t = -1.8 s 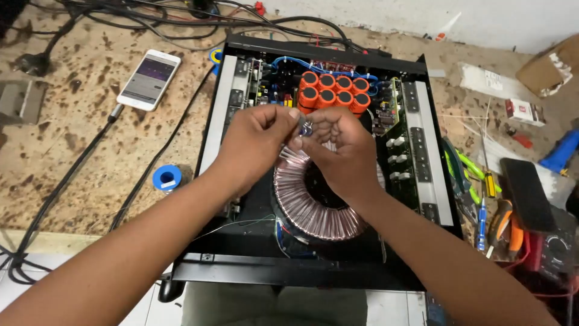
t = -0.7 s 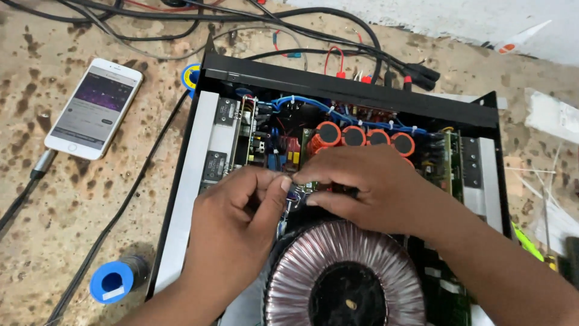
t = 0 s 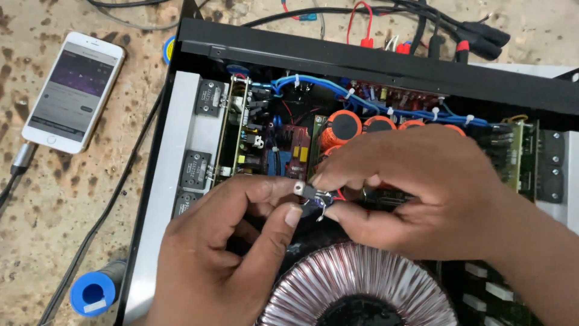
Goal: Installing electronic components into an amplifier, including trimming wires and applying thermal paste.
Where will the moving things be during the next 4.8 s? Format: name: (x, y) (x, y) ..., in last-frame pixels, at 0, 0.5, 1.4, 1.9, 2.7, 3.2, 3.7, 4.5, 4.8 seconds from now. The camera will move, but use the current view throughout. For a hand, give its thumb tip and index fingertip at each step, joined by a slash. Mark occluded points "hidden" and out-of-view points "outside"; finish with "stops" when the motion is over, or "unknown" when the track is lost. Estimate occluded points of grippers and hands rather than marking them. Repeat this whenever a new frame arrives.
small blue capacitor and transistor assembly: (314, 200) (313, 202) (314, 197) (289, 190) (256, 183) (261, 188) (264, 191) stops
left hand: (288, 208)/(294, 188) (305, 216)/(297, 168) (294, 203)/(285, 198) (257, 195)/(272, 186) (299, 209)/(283, 195) (281, 198)/(266, 184) (277, 193)/(262, 186) (276, 196)/(261, 183) (280, 193)/(265, 186)
right hand: (330, 204)/(324, 183) (315, 210)/(317, 194) (327, 208)/(310, 183) (326, 193)/(306, 182) (325, 178)/(315, 184) (327, 196)/(330, 199) (332, 182)/(356, 184) (334, 185)/(364, 192) (326, 210)/(342, 200)

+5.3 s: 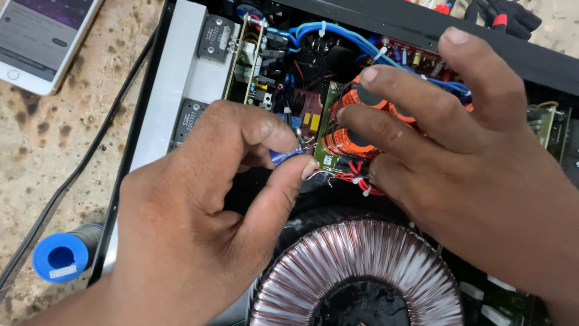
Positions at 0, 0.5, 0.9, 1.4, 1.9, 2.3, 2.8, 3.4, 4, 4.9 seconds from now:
small blue capacitor and transistor assembly: (286, 156) (287, 156) (286, 154) (283, 152) (283, 156) (288, 154) (292, 154) (289, 159) outside (337, 311)
left hand: (297, 158)/(282, 147) (286, 166)/(270, 155) (281, 166)/(265, 152) (296, 160)/(277, 145) (286, 169)/(275, 149) (274, 169)/(271, 146) (262, 176)/(270, 148) (299, 178)/(320, 116) outside (304, 281)/(320, 243)
right hand: (364, 140)/(390, 150) (368, 176)/(369, 179) (359, 164)/(383, 174) (363, 178)/(356, 168) (348, 169)/(332, 171) (314, 163)/(335, 177) (325, 166)/(310, 154) (426, 85)/(414, 86) unknown

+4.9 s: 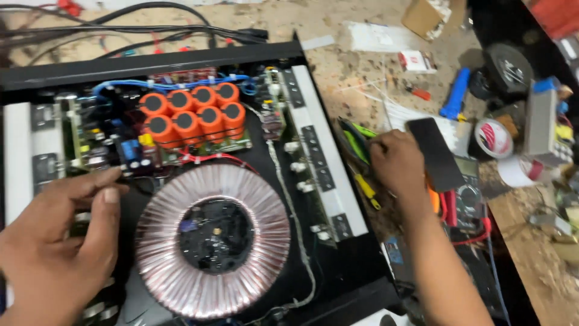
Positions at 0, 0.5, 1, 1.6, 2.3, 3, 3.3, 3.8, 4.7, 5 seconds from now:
lime green wire cutters: (361, 132) (361, 123) (383, 106) (207, 152) (186, 168) (160, 171) (146, 175) (172, 165) (185, 158) (192, 166)
left hand: (105, 188)/(108, 170) (152, 173)/(158, 151) (170, 165)/(163, 159) (174, 159)/(168, 158) (166, 162)/(169, 173) (172, 157)/(187, 154) (170, 158)/(182, 160) (166, 163)/(171, 169) (183, 158)/(171, 156) (176, 152)/(176, 156)
right hand: (378, 145)/(372, 145) (372, 133)/(369, 124) (411, 89)/(412, 100) (217, 161)/(230, 159) (195, 165)/(209, 153) (170, 161)/(204, 162) (157, 164)/(190, 164) (202, 168)/(223, 156) (201, 159)/(228, 163) (185, 153)/(220, 153)

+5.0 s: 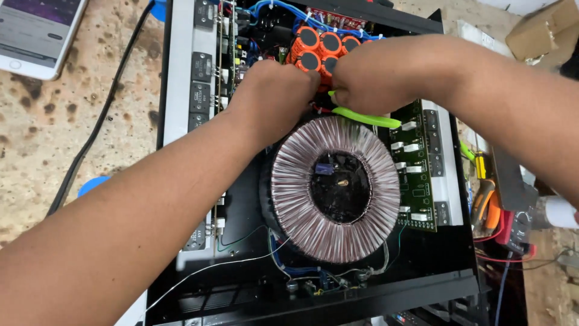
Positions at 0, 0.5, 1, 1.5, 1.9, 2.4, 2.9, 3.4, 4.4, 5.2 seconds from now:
lime green wire cutters: (353, 111) (356, 112) (348, 97) (396, 57) (506, 55) (459, 126) stops
left hand: (294, 95)/(297, 99) (294, 94)/(299, 103) (281, 93)/(294, 104) (284, 96)/(299, 105) (286, 112)/(291, 112) outside/(266, 2) (116, 92)/(108, 116) (311, 101)/(294, 98) (298, 118)/(289, 104) (308, 99)/(298, 97)
right hand: (336, 97)/(368, 108) (331, 111)/(341, 102) (361, 98)/(359, 107) (382, 58)/(387, 80) (508, 42)/(497, 55) (471, 92)/(481, 78) (316, 74)/(305, 79) (329, 96)/(332, 94) (340, 105)/(326, 99) (327, 88)/(320, 90)

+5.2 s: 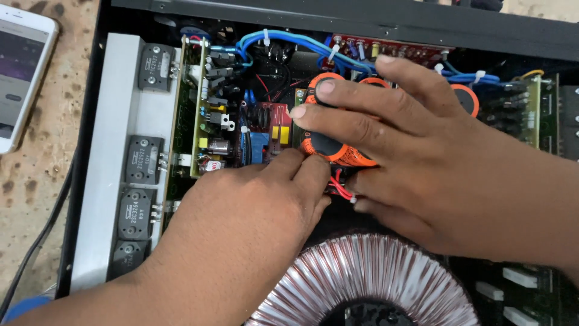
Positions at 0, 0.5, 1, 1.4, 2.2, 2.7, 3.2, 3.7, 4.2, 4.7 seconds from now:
lime green wire cutters: outside outside outside outside (504, 246) (407, 226) (403, 218) (390, 214) (408, 208) (425, 201)
left hand: (323, 193)/(306, 187) (343, 201)/(333, 196) (334, 196)/(324, 186) (343, 202)/(316, 191) (331, 207)/(332, 189) (326, 211)/(311, 200) (328, 211)/(314, 206) (333, 201)/(309, 210) (347, 189)/(299, 203) (339, 213)/(328, 202)
right hand: (351, 195)/(342, 185) (551, 36)/(471, 80) outside outside (529, 293)/(461, 233) (421, 254)/(438, 260) (414, 241)/(447, 248) (418, 238)/(451, 249) (418, 235)/(441, 254) (516, 244)/(500, 246)

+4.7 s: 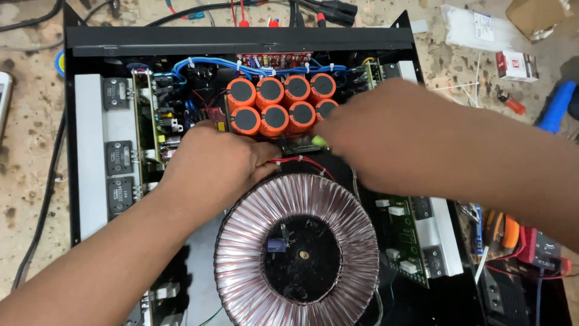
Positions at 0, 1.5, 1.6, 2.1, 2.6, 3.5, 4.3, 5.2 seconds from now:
left hand: (276, 167)/(268, 163) outside (19, 284)/(15, 277) (235, 170)/(238, 166) (239, 163)/(234, 173) (239, 172)/(237, 176) (225, 174)/(237, 168) (230, 175)/(241, 167)
right hand: (365, 150)/(359, 154) (238, 144)/(236, 143) (209, 107)/(210, 104) (215, 40)/(206, 42) (258, 111)/(269, 118) (291, 145)/(313, 144) (297, 148)/(314, 146) (300, 142)/(309, 150)

